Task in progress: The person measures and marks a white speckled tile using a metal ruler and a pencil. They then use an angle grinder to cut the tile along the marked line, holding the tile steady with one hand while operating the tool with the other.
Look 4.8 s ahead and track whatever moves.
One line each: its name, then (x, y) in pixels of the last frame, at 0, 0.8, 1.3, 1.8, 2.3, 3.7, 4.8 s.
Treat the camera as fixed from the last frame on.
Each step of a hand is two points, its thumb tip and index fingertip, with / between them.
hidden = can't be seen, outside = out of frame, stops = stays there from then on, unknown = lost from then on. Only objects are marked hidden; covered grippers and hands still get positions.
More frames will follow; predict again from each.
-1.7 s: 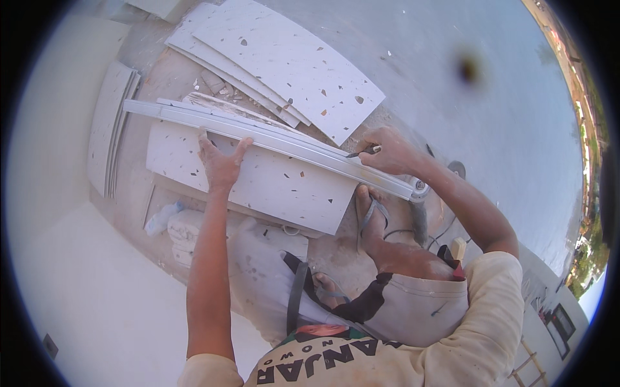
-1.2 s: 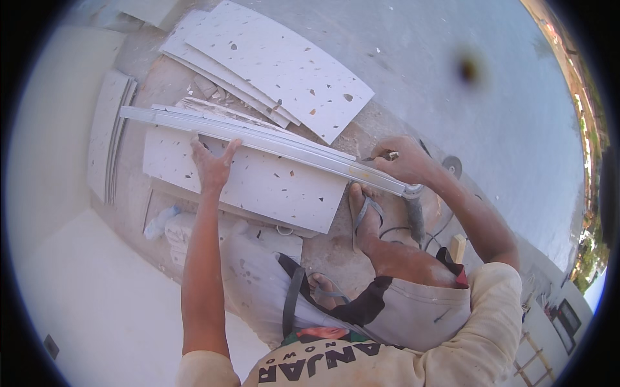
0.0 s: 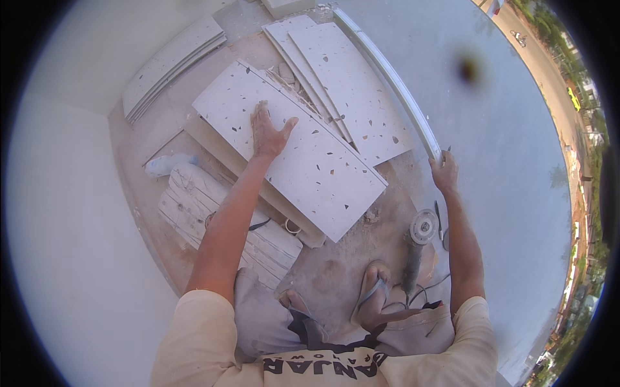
long metal ruler: (397, 82) (405, 104) stops
dark pencil: (447, 157) (421, 154) (407, 145) (393, 149) (393, 149) hidden hidden
white speckled tile: (289, 147) (295, 147) (302, 143) (299, 142) (305, 144) stops
corded angle grinder: (416, 252) (416, 252) (416, 252) (416, 252) (417, 263) (470, 157) (443, 159)
left hand: (298, 123)/(262, 101) (273, 139)/(238, 136) (276, 134)/(245, 130) (273, 129)/(240, 125) (280, 111)/(249, 108) (466, 219)/(460, 203) (384, 208)/(374, 200)
right hand: (431, 160)/(441, 154) (407, 173)/(414, 158) (398, 164)/(402, 149) (405, 172)/(408, 148) (414, 250)/(428, 243) (448, 152)/(438, 150) (430, 171)/(429, 155)

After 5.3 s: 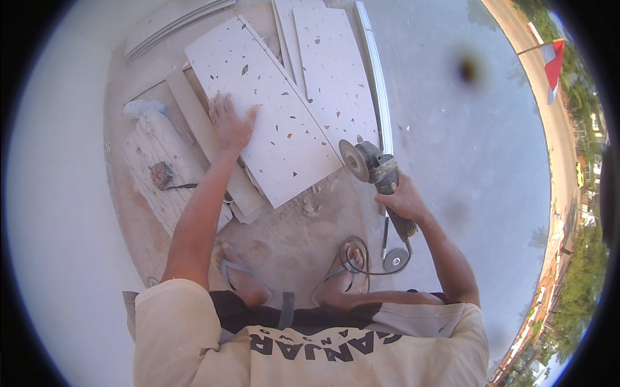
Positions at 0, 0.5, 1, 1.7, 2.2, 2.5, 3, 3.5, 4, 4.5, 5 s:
corded angle grinder: (384, 181) (383, 182) (383, 182) (381, 179) (379, 175) (377, 171) (374, 165) (370, 157) (364, 148) (362, 140) (354, 130)
right hand: (380, 198)/(386, 177) (381, 200)/(387, 180) (380, 200)/(387, 180) (378, 196)/(386, 177) (377, 192)/(384, 173) (376, 189)/(382, 169) (372, 184)/(380, 163) (368, 177)/(376, 156) (364, 168)/(370, 147) (360, 160)/(370, 140) (355, 150)/(361, 134)

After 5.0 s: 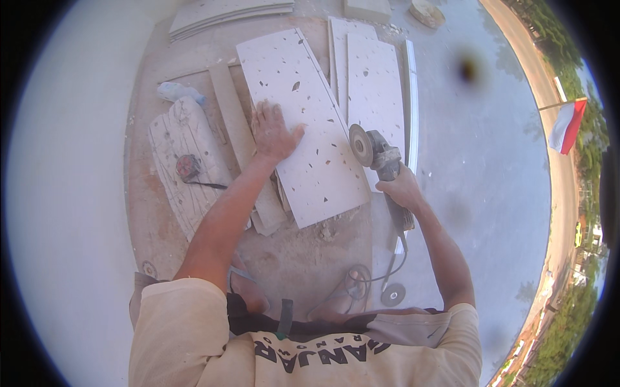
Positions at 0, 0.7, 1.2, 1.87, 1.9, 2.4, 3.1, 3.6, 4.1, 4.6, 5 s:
corded angle grinder: (386, 166) (380, 155) (375, 145) (369, 128) (369, 128) (362, 116) (356, 104) (352, 96) (347, 87) (344, 81) (341, 77)
right hand: (382, 185)/(389, 170) (377, 171)/(382, 158) (370, 161)/(378, 150) (364, 144)/(371, 135) (364, 143)/(370, 135) (357, 132)/(364, 124) (350, 118)/(358, 113) (346, 110)/(353, 105) (342, 102)/(349, 98) (338, 96)/(346, 93) (335, 91)/(344, 89)

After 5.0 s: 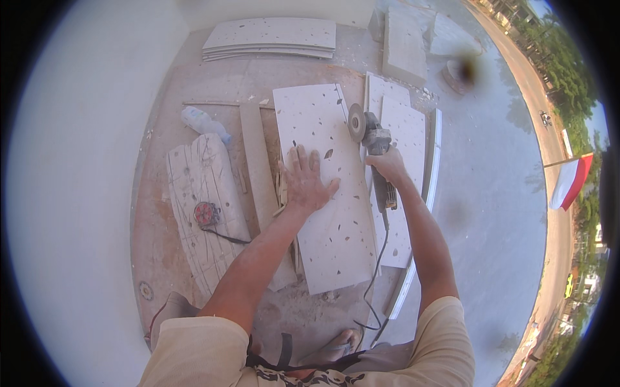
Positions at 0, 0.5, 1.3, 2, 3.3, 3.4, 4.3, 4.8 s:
corded angle grinder: (377, 145) (375, 139) (372, 129) (369, 121) (365, 110) (365, 109) (362, 101) (359, 97)
right hand: (369, 160)/(377, 157) (367, 154)/(375, 149) (365, 142)/(372, 139) (362, 134)/(368, 133) (357, 122)/(364, 121) (357, 120)/(364, 120) (353, 112)/(361, 111) (351, 107)/(358, 108)

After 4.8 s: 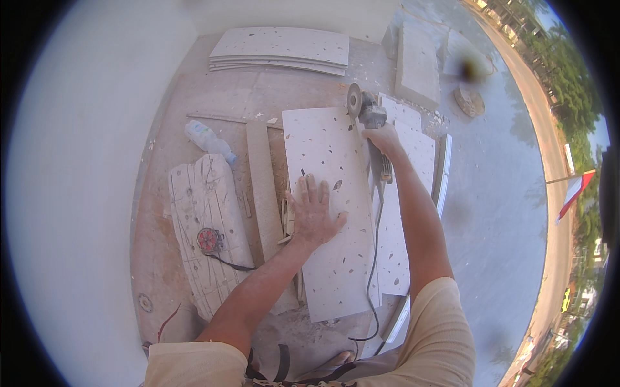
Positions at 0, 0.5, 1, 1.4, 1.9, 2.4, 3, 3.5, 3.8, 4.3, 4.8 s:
corded angle grinder: (374, 123) (375, 125) (375, 128) (372, 124) (373, 124) (376, 133) (382, 157) (387, 179) (389, 194) (393, 222) (396, 242)
right hand: (366, 134)/(372, 134) (366, 136)/(375, 134) (367, 140)/(376, 137) (364, 136)/(373, 132) (364, 136)/(373, 134) (367, 146)/(377, 144) (372, 170)/(380, 167) (378, 194)/(385, 190) (382, 210)/(387, 203) (386, 238)/(392, 230) (388, 257)/(396, 245)

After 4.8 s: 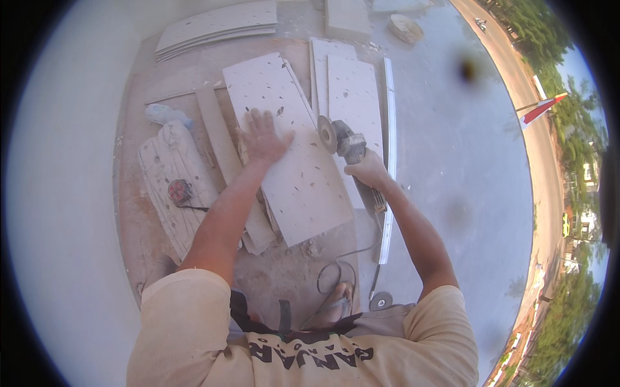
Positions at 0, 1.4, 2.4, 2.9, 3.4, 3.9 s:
corded angle grinder: (354, 155) (377, 216) (382, 233) (382, 238) (380, 236) (379, 233)
right hand: (349, 169)/(356, 160) (373, 229)/(381, 213) (378, 247)/(384, 232) (378, 251)/(385, 236) (377, 248)/(383, 233) (377, 247)/(383, 231)

